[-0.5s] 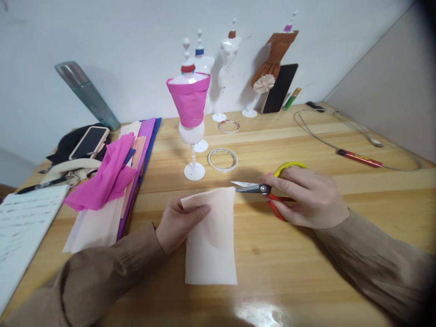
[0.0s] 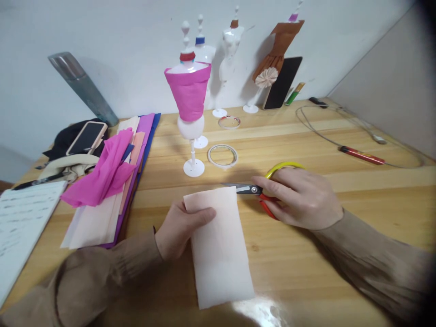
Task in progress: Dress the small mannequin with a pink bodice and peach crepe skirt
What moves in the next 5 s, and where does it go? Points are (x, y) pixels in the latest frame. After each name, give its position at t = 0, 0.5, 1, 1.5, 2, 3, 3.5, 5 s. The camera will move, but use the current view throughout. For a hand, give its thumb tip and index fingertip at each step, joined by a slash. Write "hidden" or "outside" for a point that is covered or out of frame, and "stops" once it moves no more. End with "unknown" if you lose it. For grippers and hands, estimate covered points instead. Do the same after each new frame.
red and yellow handled scissors: (262, 191) (257, 193) (252, 195) (254, 196) (254, 197) (252, 198) (249, 199) (259, 195)
large peach crepe sheet: (219, 248) (217, 248) (221, 256) (220, 262) (220, 262) (221, 262) (223, 263) (223, 255)
left hand: (220, 211)/(220, 200) (219, 206)/(219, 199) (223, 210)/(225, 201) (228, 216)/(229, 208) (227, 216)/(229, 205) (227, 215)/(230, 203) (229, 217)/(230, 203) (224, 214)/(226, 218)
right hand: (262, 191)/(252, 182) (257, 193)/(248, 184) (252, 195)/(243, 187) (256, 197)/(247, 186) (257, 198)/(248, 186) (254, 198)/(246, 188) (253, 199)/(243, 189) (262, 196)/(250, 186)

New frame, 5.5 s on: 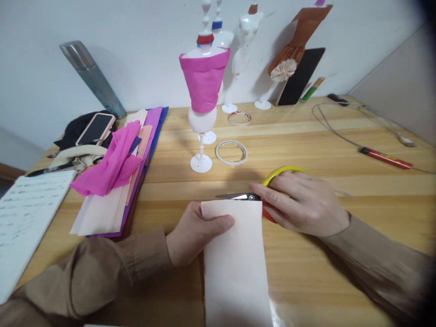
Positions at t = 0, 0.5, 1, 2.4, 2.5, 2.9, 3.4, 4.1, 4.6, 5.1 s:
red and yellow handled scissors: (258, 197) (253, 200) (253, 200) (247, 203) (248, 204) (247, 205) stops
left hand: (242, 220)/(244, 207) (248, 223)/(246, 218) (248, 224)/(246, 218) (248, 226)/(246, 222) (248, 225)/(246, 222) (248, 228)/(245, 230) (247, 228)/(246, 228) (247, 233)/(243, 233) (242, 235)/(236, 235) (244, 239)/(243, 235)
right hand: (260, 198)/(251, 188) (256, 199)/(246, 190) (259, 203)/(248, 193) (255, 206)/(241, 196) (254, 206)/(240, 196) (254, 206)/(240, 196) (253, 206)/(240, 197) (252, 208)/(240, 199) (250, 207)/(237, 199) (251, 212)/(238, 199)

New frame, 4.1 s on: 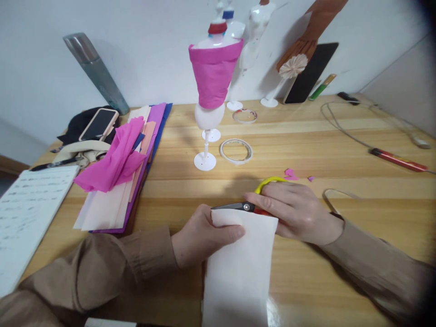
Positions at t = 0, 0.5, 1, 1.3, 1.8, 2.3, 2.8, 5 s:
red and yellow handled scissors: (253, 207) (251, 208) (252, 208) (251, 208) (305, 145) (311, 147) (285, 144) (274, 145)
large peach crepe sheet: (239, 270) (238, 271) (237, 270) (237, 271) (238, 256) (236, 240) (234, 242) (233, 249)
left hand: (253, 234)/(248, 233) (247, 235)/(240, 235) (249, 239)/(248, 235) (253, 238)/(258, 228) (243, 214)/(245, 202) (231, 194)/(229, 190) (233, 197)/(232, 193) (237, 205)/(238, 194)
right hand: (258, 208)/(245, 198) (255, 207)/(243, 198) (257, 212)/(243, 198) (256, 210)/(242, 197) (294, 159)/(297, 142) (299, 154)/(305, 153) (288, 154)/(276, 143) unknown

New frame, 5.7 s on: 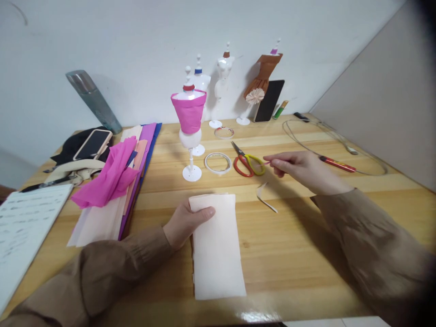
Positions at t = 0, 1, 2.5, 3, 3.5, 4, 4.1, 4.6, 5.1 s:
large peach crepe sheet: (217, 247) (217, 247) (217, 241) (214, 242) (211, 243) (214, 230) (213, 230) (209, 223) (213, 251)
small peach crepe square: hidden hidden hidden (215, 218) (211, 213) (218, 191) (220, 190) (243, 182) (228, 222)
left hand: (220, 210)/(221, 203) (221, 210)/(223, 203) (214, 203)/(215, 199) (216, 205)/(219, 197) (212, 197)/(215, 195) (210, 197)/(209, 206) (210, 196)/(208, 205) (207, 189)/(207, 206) (216, 208)/(213, 205)
right hand: (269, 161)/(264, 164) (246, 160)/(245, 162) (242, 158)/(249, 160) (224, 189)/(224, 192) (215, 194)/(218, 192) (228, 173)/(226, 174) (230, 171)/(227, 171) (247, 157)/(244, 160) (223, 189)/(216, 190)

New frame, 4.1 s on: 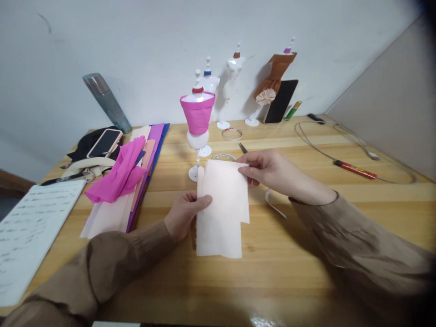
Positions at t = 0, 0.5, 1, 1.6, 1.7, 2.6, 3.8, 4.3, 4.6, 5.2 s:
large peach crepe sheet: (218, 231) (214, 224) (217, 252) (226, 241) (219, 242) (226, 258) (225, 261) stops
small peach crepe square: (227, 192) (251, 184) (234, 221) (170, 200) (167, 196) stops
white tape roll: (223, 157) (223, 157) (223, 157) (223, 157) (223, 157) (224, 165) (231, 196) (233, 206) (233, 197) (232, 199)
left hand: (216, 198)/(214, 206) (213, 190)/(213, 207) (221, 209)/(218, 206) (163, 182)/(164, 171) (169, 178)/(168, 168) (228, 194)/(225, 212) (224, 192)/(223, 202) (219, 209)/(221, 214) (214, 202)/(224, 204) (230, 205)/(225, 216)
right hand: (237, 173)/(234, 173) (255, 159)/(252, 162) (230, 191)/(223, 192) (225, 208)/(217, 214) (220, 209)/(216, 214) (237, 170)/(229, 172) (237, 200)/(240, 206) (248, 212)/(240, 211) (247, 202)/(239, 202) (248, 206)/(239, 205)

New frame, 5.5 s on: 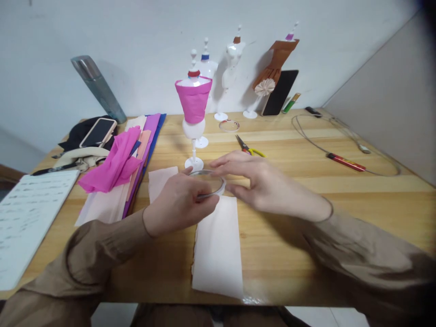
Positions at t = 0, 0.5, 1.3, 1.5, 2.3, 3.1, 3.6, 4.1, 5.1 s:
large peach crepe sheet: (217, 245) (218, 241) (229, 254) (229, 254) (231, 229) (228, 219) (226, 180) (218, 201) (226, 234)
white tape roll: (207, 184) (185, 186) (199, 184) (199, 182) (204, 181) (205, 199) hidden hidden hidden
left hand: (213, 195)/(199, 208) (199, 197)/(190, 203) (209, 200)/(197, 204) (209, 199)/(197, 203) (205, 196)/(211, 197) (220, 177)/(216, 187) (185, 159)/(186, 164) (187, 161)/(185, 174) (216, 179)/(207, 193)
right hand: (228, 185)/(209, 178) (222, 196)/(220, 197) (239, 199)/(241, 202) (232, 206)/(233, 205) (234, 189)/(228, 192) (214, 189)/(223, 194) (253, 163)/(245, 151) (248, 157)/(241, 149) (235, 191)/(209, 167)

